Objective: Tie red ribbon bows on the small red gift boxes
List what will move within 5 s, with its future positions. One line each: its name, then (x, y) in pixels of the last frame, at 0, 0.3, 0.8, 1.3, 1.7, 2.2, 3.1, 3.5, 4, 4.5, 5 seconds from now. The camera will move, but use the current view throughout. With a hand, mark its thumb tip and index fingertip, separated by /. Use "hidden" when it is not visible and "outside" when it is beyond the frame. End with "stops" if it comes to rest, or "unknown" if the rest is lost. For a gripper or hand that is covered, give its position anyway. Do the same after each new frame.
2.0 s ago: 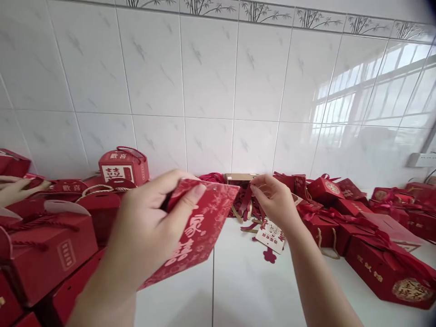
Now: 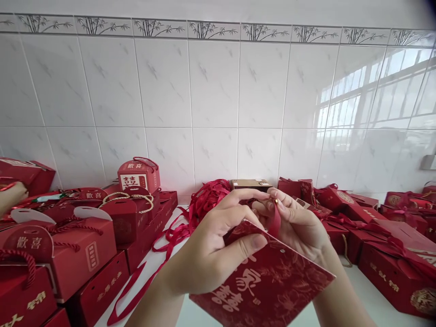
red patterned gift box with gold characters: (262, 277) (255, 274) (257, 268) (252, 275) (251, 281) (258, 280) (265, 284) (268, 284) (221, 224) (252, 232) (264, 232)
red handle strap: (275, 221) (275, 220) (264, 220) (258, 231) hidden hidden (267, 231) (259, 218) (332, 203) (251, 211) (242, 244)
left hand: (268, 238)/(267, 246) (260, 230)/(264, 236) (257, 228)/(265, 232) (250, 236)/(261, 241) (256, 244)/(271, 248) (255, 234)/(270, 237) (258, 245)/(269, 254) (264, 246)/(277, 252) (211, 184)/(214, 184) (243, 216)/(257, 209) (246, 217)/(258, 205)
right hand: (274, 204)/(269, 199) (276, 207)/(273, 204) (263, 224)/(270, 220) (259, 237)/(260, 231) (266, 242)/(267, 238) (271, 228)/(267, 227) (268, 230)/(272, 234) (274, 211)/(273, 211) (379, 201)/(390, 199) (268, 214)/(262, 214) (270, 209)/(282, 205)

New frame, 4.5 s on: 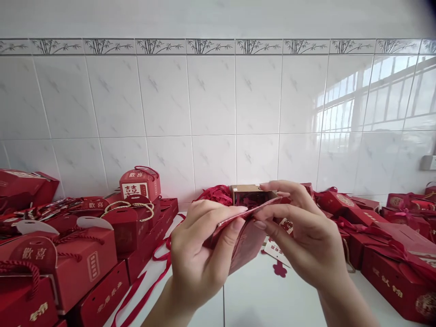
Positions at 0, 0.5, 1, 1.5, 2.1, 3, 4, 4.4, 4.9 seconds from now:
red patterned gift box with gold characters: (245, 238) (257, 238) (263, 224) (242, 248) (247, 255) (254, 249) (265, 246) (266, 238) (245, 241)
red handle strap: (245, 218) (237, 250) (230, 221) (204, 196) (224, 214) (223, 236) (244, 297) (243, 288) (236, 217)
left hand: (237, 223)/(249, 216) (241, 224)/(250, 213) (242, 232)/(240, 230) (204, 201)/(205, 200) (215, 215)/(226, 214) (232, 223)/(231, 222) (238, 260)/(248, 267) (243, 259)/(247, 261) (238, 220)/(230, 210)
right hand: (261, 220)/(255, 221) (263, 216)/(274, 212) (267, 200)/(282, 201) (243, 230)/(257, 224) (243, 254)/(255, 248) (249, 247)/(260, 237) (266, 265)/(299, 269) (269, 258)/(305, 271) (247, 229)/(243, 212)

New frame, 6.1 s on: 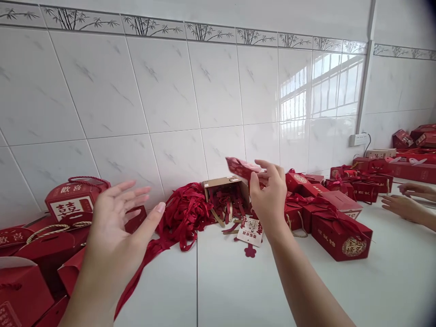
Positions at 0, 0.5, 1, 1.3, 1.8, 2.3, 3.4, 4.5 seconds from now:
plain red gift box: (74, 271) (74, 271) (99, 283) (99, 262) hidden (122, 279) hidden hidden
white wedding couple card: (250, 232) (250, 232) (250, 232) hidden hidden hidden (245, 223) (196, 197)
left hand: (166, 204)/(139, 182) (142, 226)/(135, 217) (104, 253)/(109, 222) (146, 234)/(151, 193) (168, 205)/(156, 179) (175, 206)/(172, 213) unknown
right hand: (254, 173)/(252, 164) (232, 187)/(228, 185) (231, 192)/(230, 191) (188, 224)/(201, 186) (191, 214)/(196, 200) (191, 209)/(203, 203) (242, 211)/(244, 208) (217, 193)/(227, 164)

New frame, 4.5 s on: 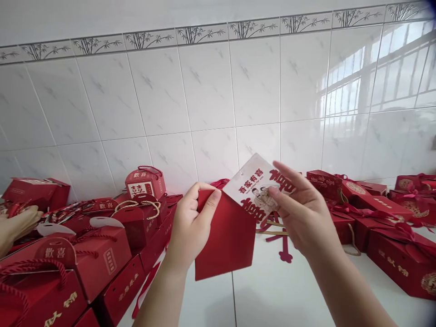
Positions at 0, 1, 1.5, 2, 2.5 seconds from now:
plain red gift box: (225, 236) (241, 250) stops
white wedding couple card: (258, 189) (242, 224) stops
left hand: (222, 190)/(219, 200) (231, 196)/(225, 197) stops
right hand: (273, 187)/(279, 160) (247, 204)/(254, 194) (249, 207)/(256, 193) stops

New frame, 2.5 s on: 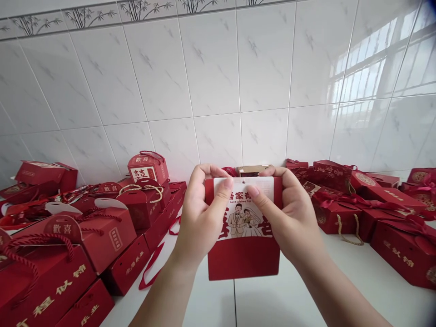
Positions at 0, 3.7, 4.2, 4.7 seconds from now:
plain red gift box: (243, 233) hidden hidden (185, 255)
white wedding couple card: (243, 209) hidden hidden (195, 252)
red handle strap with flower tab: hidden (273, 206) (265, 182) (259, 216)
right hand: (253, 187)/(262, 178) (271, 197)/(274, 195) (260, 176)/(262, 178) (276, 213)/(260, 227)

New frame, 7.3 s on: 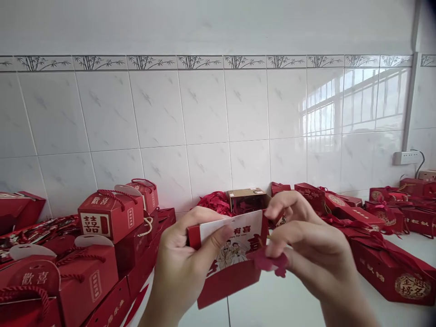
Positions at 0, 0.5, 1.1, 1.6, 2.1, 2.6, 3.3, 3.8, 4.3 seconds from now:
plain red gift box: (230, 262) (233, 263) (241, 260) (241, 257) (254, 239) (243, 259) (250, 262) (254, 265) (267, 262)
white wedding couple card: (233, 243) (233, 247) (239, 248) (241, 245) (254, 230) (246, 258) (249, 268) (254, 270) (271, 266)
red handle strap with flower tab: (270, 263) (253, 252) (245, 257) (251, 262) (237, 220) (197, 229) (219, 291) (217, 277) (229, 282)
left hand: (232, 226)/(230, 225) (239, 235)/(241, 231) (229, 228)/(240, 232) (237, 235)/(245, 237) (235, 225)/(220, 208) (179, 213)/(186, 213) (226, 255)/(249, 228) (237, 246)/(237, 232) (251, 262)/(260, 255)
right hand: (270, 252)/(269, 260) (247, 242)/(250, 247) (247, 239)/(249, 243) (251, 233)/(265, 210) (253, 216)/(268, 220) (249, 259)/(260, 254) (263, 286)/(273, 277) (262, 287)/(272, 278) (269, 279)/(280, 271)

